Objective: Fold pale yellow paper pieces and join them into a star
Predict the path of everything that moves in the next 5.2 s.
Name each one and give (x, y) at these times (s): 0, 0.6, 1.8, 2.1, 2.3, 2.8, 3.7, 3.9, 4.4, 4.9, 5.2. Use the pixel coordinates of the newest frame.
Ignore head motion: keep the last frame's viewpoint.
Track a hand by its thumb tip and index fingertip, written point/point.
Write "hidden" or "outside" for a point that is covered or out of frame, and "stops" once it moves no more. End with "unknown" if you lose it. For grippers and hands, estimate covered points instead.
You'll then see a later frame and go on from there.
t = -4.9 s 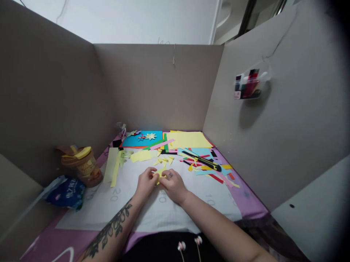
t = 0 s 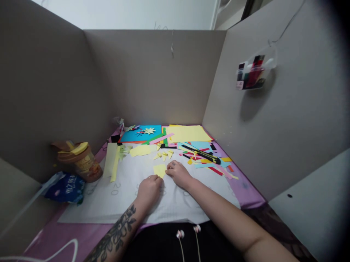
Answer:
left hand: (156, 185)/(161, 184) (157, 176)/(160, 177) (158, 173)/(158, 174) (155, 171)/(157, 169) (152, 168)/(156, 167) (156, 171)/(159, 173) (163, 171)/(164, 168) (161, 168)/(161, 168) (159, 169)/(160, 167) (157, 176)/(164, 176) (161, 181)/(167, 182)
right hand: (167, 173)/(165, 175) (166, 179)/(162, 180) (167, 179)/(161, 180) (162, 180)/(157, 177) (159, 179)/(154, 175) (163, 181)/(161, 181) (168, 172)/(165, 173) (167, 169)/(165, 163) (165, 171)/(163, 165) (166, 175)/(165, 176) (168, 172)/(167, 175)

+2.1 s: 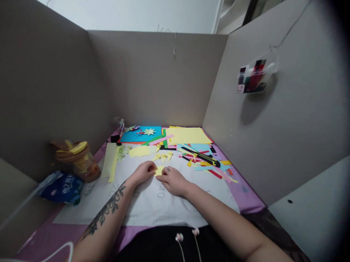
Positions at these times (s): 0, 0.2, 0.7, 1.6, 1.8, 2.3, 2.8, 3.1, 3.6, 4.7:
left hand: (153, 172)/(156, 171) (151, 169)/(155, 169) (155, 173)/(158, 174) (162, 173)/(164, 169) (160, 170)/(160, 170) (158, 171)/(159, 168) (156, 178)/(162, 178) (159, 183)/(166, 184) stops
right hand: (161, 181)/(156, 178) (158, 181)/(153, 176) (162, 183)/(160, 182) (167, 174)/(164, 175) (166, 170)/(165, 165) (164, 172)/(162, 166) (165, 177)/(163, 178) (167, 174)/(166, 176) (167, 171)/(166, 174) (168, 176)/(167, 176)

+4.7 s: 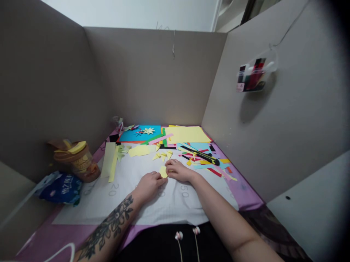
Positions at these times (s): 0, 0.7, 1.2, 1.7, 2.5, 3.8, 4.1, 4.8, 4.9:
right hand: (168, 175)/(167, 175) (167, 170)/(166, 172) (165, 169)/(165, 172) (165, 168)/(165, 171) (165, 168)/(165, 171) (165, 168)/(165, 170) (165, 168)/(165, 170) (172, 163)/(169, 161) (171, 168)/(166, 168)

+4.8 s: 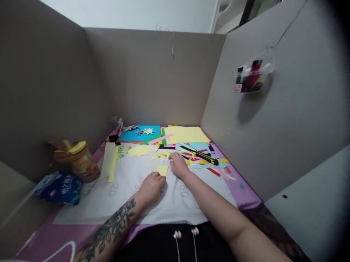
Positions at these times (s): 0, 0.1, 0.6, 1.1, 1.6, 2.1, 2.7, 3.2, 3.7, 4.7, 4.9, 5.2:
left hand: (162, 184)/(165, 186) (162, 184)/(165, 185) (156, 182)/(160, 182) (159, 179)/(162, 180) (160, 173)/(161, 176) (161, 173)/(160, 175) (160, 173)/(159, 175) (160, 172)/(159, 174) (159, 173)/(159, 174) (155, 165)/(154, 165) (151, 162)/(151, 163) (158, 166)/(156, 168)
right hand: (171, 163)/(168, 161) (170, 168)/(165, 168) (170, 175)/(165, 177) (168, 176)/(165, 178) (166, 177)/(161, 178) (165, 182)/(163, 184) (167, 180)/(161, 182) (167, 180)/(163, 183) (170, 180)/(162, 182) (168, 183)/(162, 186) stops

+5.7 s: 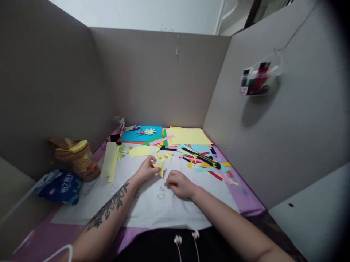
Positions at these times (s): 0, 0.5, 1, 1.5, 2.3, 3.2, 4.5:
small pale yellow paper piece: (159, 168) (157, 160) (160, 167) (160, 165) (159, 165) (160, 164) (166, 159)
left hand: (160, 170)/(156, 163) (159, 164)/(157, 159) (156, 167)/(159, 170) (157, 165)/(159, 166) (161, 169)/(161, 166) (161, 166)/(160, 164) (163, 165)/(160, 161)
right hand: (170, 184)/(166, 186) (161, 165)/(163, 169) (164, 171)/(161, 166) (165, 167)/(165, 168) (165, 167)/(167, 165) (166, 165)/(165, 166) (164, 164)/(166, 160)

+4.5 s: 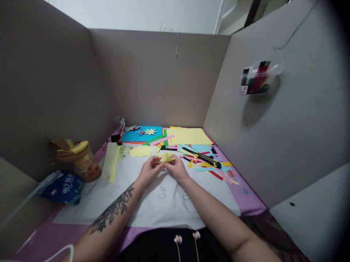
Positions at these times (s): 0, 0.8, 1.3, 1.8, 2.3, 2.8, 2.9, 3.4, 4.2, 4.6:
small pale yellow paper piece: (166, 159) (168, 164) (169, 163) (167, 163) (166, 163) (167, 165) (168, 165) (166, 166) (169, 162) (166, 167)
left hand: (163, 165)/(161, 160) (160, 165)/(162, 166) (160, 167)/(164, 166) (159, 166)/(163, 166) (160, 166)/(163, 167) (159, 167)/(161, 167) (160, 166)/(160, 167) (160, 167)/(160, 167) (157, 162)/(157, 165) (160, 165)/(160, 168)
right hand: (164, 164)/(166, 160) (165, 166)/(165, 164) (167, 167)/(165, 164) (167, 163)/(166, 165) (169, 162)/(167, 163) (164, 166)/(164, 166) (164, 166)/(164, 166) (164, 166)/(162, 166) (168, 162)/(167, 164) (166, 164)/(165, 167)

